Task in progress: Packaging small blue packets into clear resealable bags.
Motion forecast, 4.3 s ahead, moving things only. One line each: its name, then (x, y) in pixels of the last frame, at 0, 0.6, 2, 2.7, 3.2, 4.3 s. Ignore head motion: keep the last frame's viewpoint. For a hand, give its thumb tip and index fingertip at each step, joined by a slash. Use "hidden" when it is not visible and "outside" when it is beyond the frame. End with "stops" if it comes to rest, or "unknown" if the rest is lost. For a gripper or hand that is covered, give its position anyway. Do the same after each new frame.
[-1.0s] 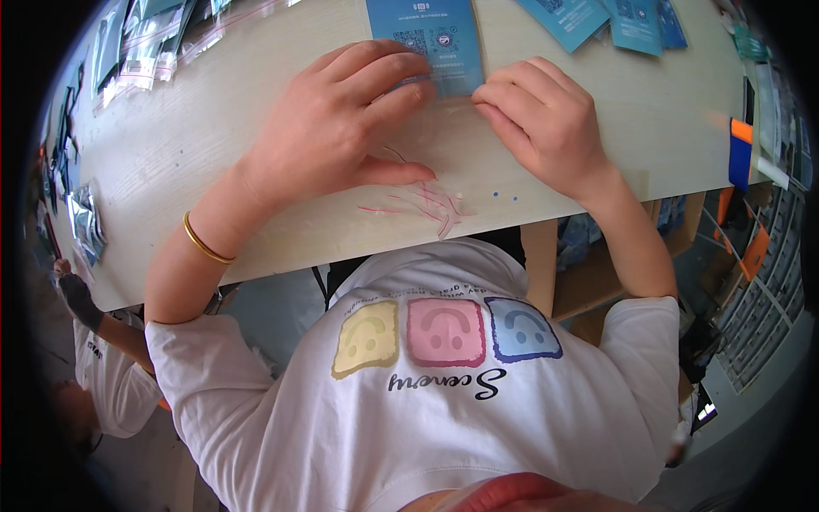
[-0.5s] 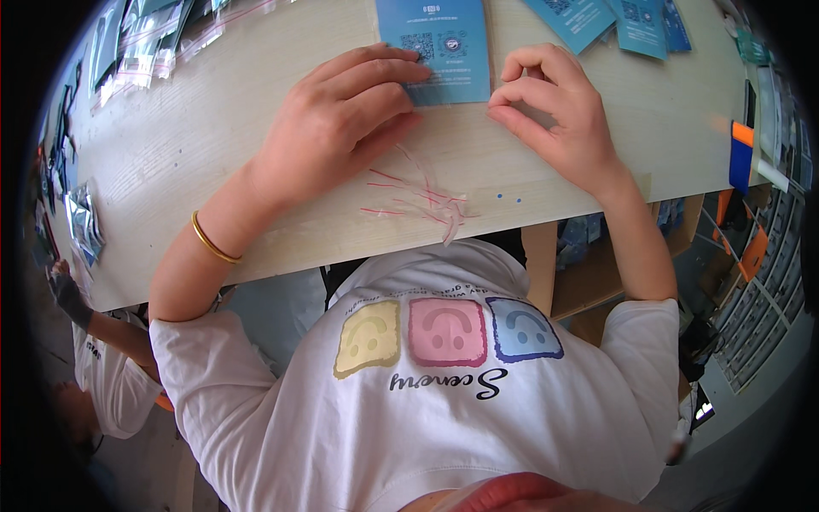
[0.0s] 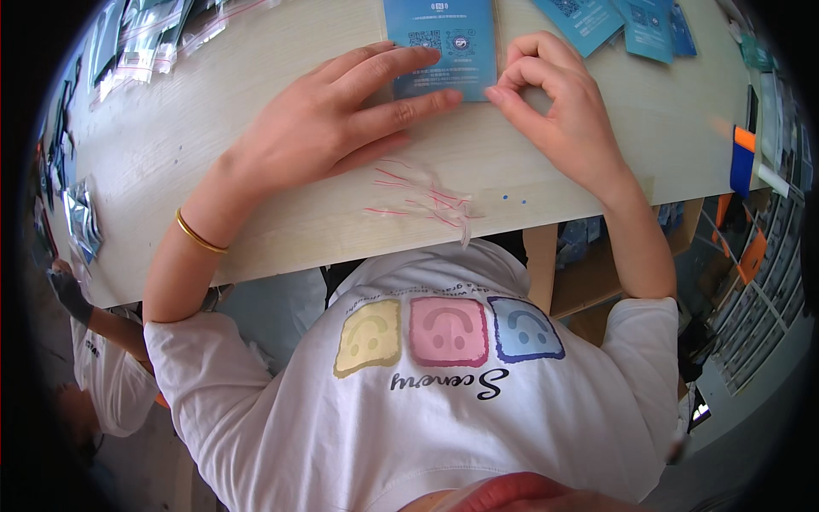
blue packet in clear bag: (443, 46) (442, 47) (587, 13) stops
blue packet in clear bag: hidden hidden (441, 14) (443, 26) (443, 14) (427, 24)
thin red and clear peel-off strip: hidden hidden (443, 78) (460, 220) hidden hidden
left hand: (390, 130)/(453, 100) (394, 131)/(444, 94) (423, 61)/(450, 15) (435, 69)/(476, 20) (418, 64)/(451, 18) (401, 94)/(396, 84)
right hand: (492, 94)/(516, 96) (494, 91)/(516, 91) (509, 83)/(492, 49) (490, 219)/(505, 221) (490, 103)/(490, 87) (491, 93)/(496, 80)

